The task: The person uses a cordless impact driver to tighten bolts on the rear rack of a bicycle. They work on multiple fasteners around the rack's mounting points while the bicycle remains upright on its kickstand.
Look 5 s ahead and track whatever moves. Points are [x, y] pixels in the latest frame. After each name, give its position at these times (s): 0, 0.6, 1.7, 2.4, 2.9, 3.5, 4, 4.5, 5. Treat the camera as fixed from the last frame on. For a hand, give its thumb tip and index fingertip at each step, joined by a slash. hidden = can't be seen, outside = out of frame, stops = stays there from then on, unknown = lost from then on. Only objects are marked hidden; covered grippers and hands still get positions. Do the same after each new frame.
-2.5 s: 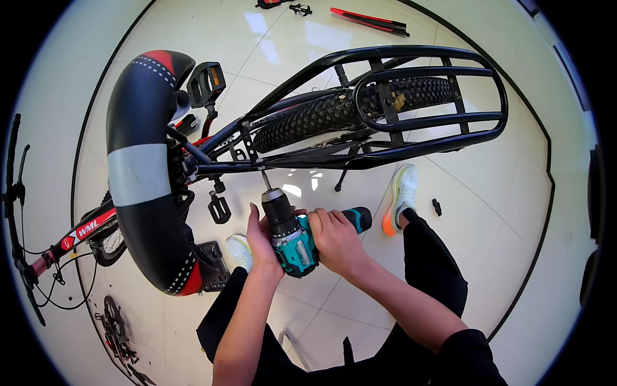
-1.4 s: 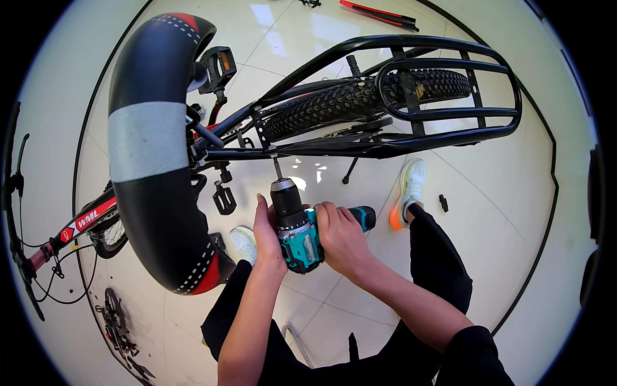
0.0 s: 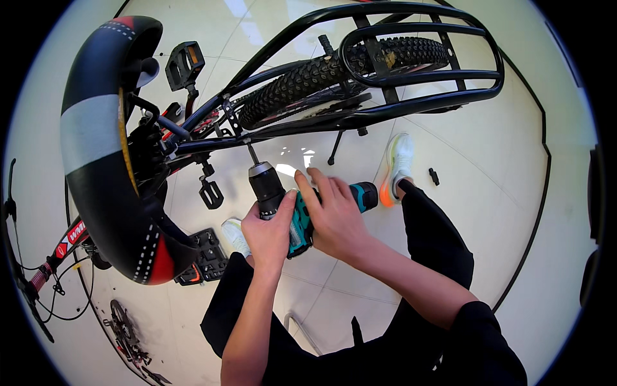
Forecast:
teal and black cordless drill: [292, 220] [293, 213] [285, 210] [284, 214] [284, 214] [283, 214] [279, 215] stops
left hand: [290, 192]/[284, 202] [287, 187]/[283, 196] [289, 208]/[279, 200] [287, 207]/[277, 203] [286, 206]/[276, 202] [284, 207]/[274, 202] [232, 218]/[261, 203] [327, 239]/[324, 219] [322, 236]/[320, 216]
right hand: [318, 215]/[301, 174] [328, 211]/[312, 187] [323, 210]/[312, 191] [320, 213]/[310, 194] [318, 214]/[310, 196] stops

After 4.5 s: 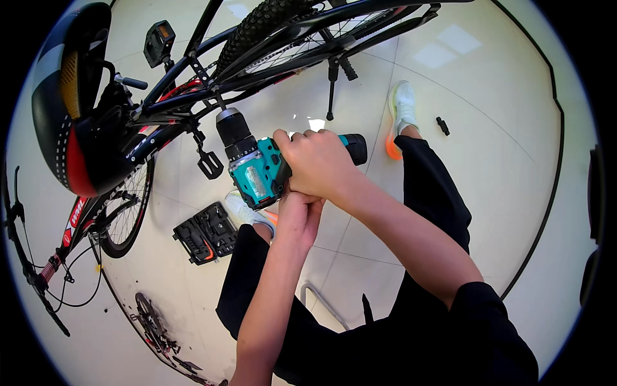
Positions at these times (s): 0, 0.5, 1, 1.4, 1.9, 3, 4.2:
teal and black cordless drill: [260, 169] [262, 169] [260, 172] [265, 168] [256, 175] [255, 171] [248, 175]
left hand: [320, 191]/[316, 169] [316, 188]/[311, 166] [315, 188]/[315, 170] [317, 182]/[318, 165] [312, 190]/[307, 170] [287, 186]/[299, 159] [268, 171]/[289, 155]
right hand: [302, 171]/[292, 149] [300, 172]/[292, 147] [301, 172]/[291, 149] [308, 165]/[296, 142] [299, 175]/[289, 153] [299, 174]/[277, 127] [288, 174]/[286, 157]

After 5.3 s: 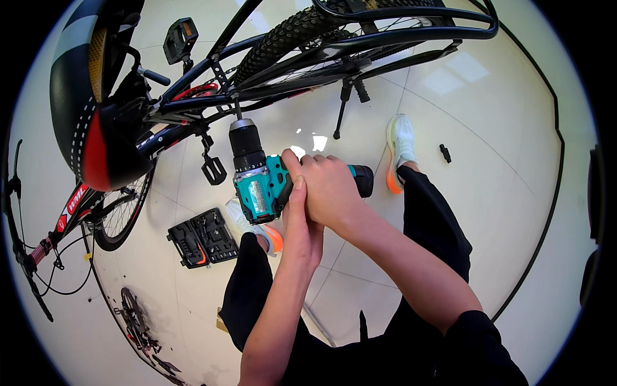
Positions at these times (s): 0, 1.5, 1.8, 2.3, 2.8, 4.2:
teal and black cordless drill: [263, 184] [284, 177] [279, 179] [278, 184] [276, 184] [281, 182]
left hand: [294, 179]/[308, 168] [331, 245]/[338, 255] [240, 211]/[245, 237] [231, 171]/[243, 169] [224, 168]/[233, 167] [235, 116]/[225, 97]
right hand: [302, 188]/[298, 166] [329, 174]/[316, 155] [324, 178]/[311, 158] [321, 184]/[307, 162] [322, 183]/[310, 165] [322, 178]/[310, 156]

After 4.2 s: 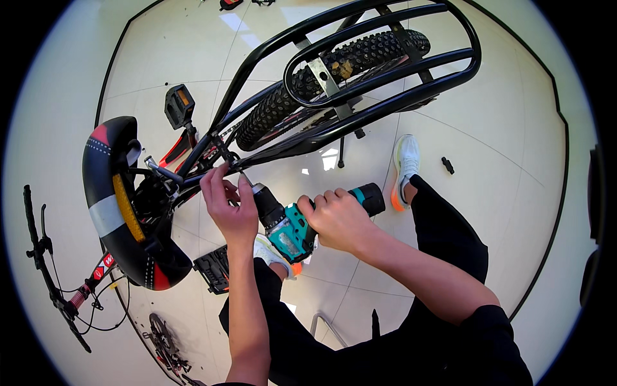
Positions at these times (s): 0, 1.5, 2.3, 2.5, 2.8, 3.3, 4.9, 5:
left hand: [243, 180]/[232, 164] [234, 180]/[226, 167] [210, 199]/[206, 186] [218, 193]/[210, 176] [213, 198]/[201, 173] [219, 206]/[203, 186] [218, 183]/[209, 158] [218, 184]/[209, 159]

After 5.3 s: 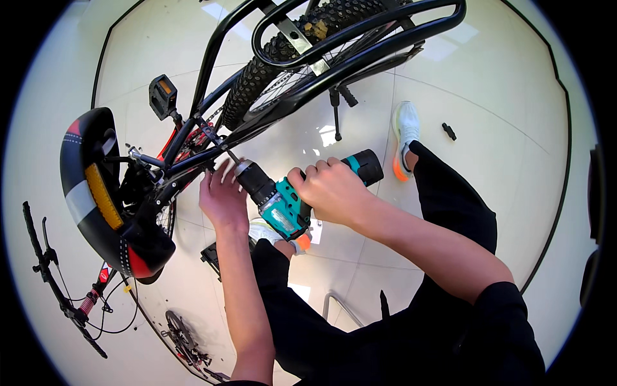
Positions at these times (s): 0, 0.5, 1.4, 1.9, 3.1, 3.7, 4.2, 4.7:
teal and black cordless drill: [284, 205] [283, 205] [283, 205] [283, 205] [285, 204] [285, 203] [315, 230] [313, 231]
black and red bicycle with rear rack: [174, 166] [174, 166] [174, 166] [174, 166] [174, 166] [174, 166] [181, 176] [220, 135]
left hand: [207, 171]/[228, 158] [211, 175]/[262, 164] [208, 181]/[259, 163] [209, 181]/[260, 163] [212, 178]/[267, 159] [230, 171]/[270, 164] [293, 208]/[294, 211] [298, 205]/[299, 209]
right hand: [324, 192]/[309, 177] [321, 194]/[308, 180] [324, 191]/[310, 179] [324, 193]/[309, 180] [325, 191]/[309, 177] [322, 190]/[307, 175] [412, 30]/[407, 15] outside

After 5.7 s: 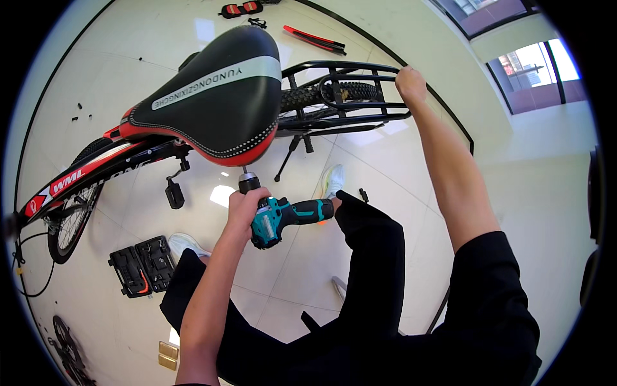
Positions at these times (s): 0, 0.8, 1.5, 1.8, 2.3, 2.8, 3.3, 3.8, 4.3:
teal and black cordless drill: [271, 218] [270, 222] [254, 225] [239, 221] [247, 215] [250, 180] [259, 157] [265, 176] [266, 191]
black and red bicycle with rear rack: [202, 130] [206, 128] [178, 141] stops
left hand: [267, 193]/[265, 198] [267, 199]/[264, 205] [251, 203]/[248, 211] [236, 203]/[228, 209] [238, 198]/[233, 206] [243, 183]/[233, 188] [255, 164]/[234, 162] [259, 162]/[235, 156] [205, 173]/[244, 170]
right hand: [407, 72]/[405, 76] [406, 70]/[407, 74] [289, 233]/[268, 200] [254, 222]/[241, 199] [256, 225]/[250, 199] [251, 204]/[254, 179] [263, 189]/[267, 167] [261, 194]/[266, 168] [259, 198]/[258, 175]

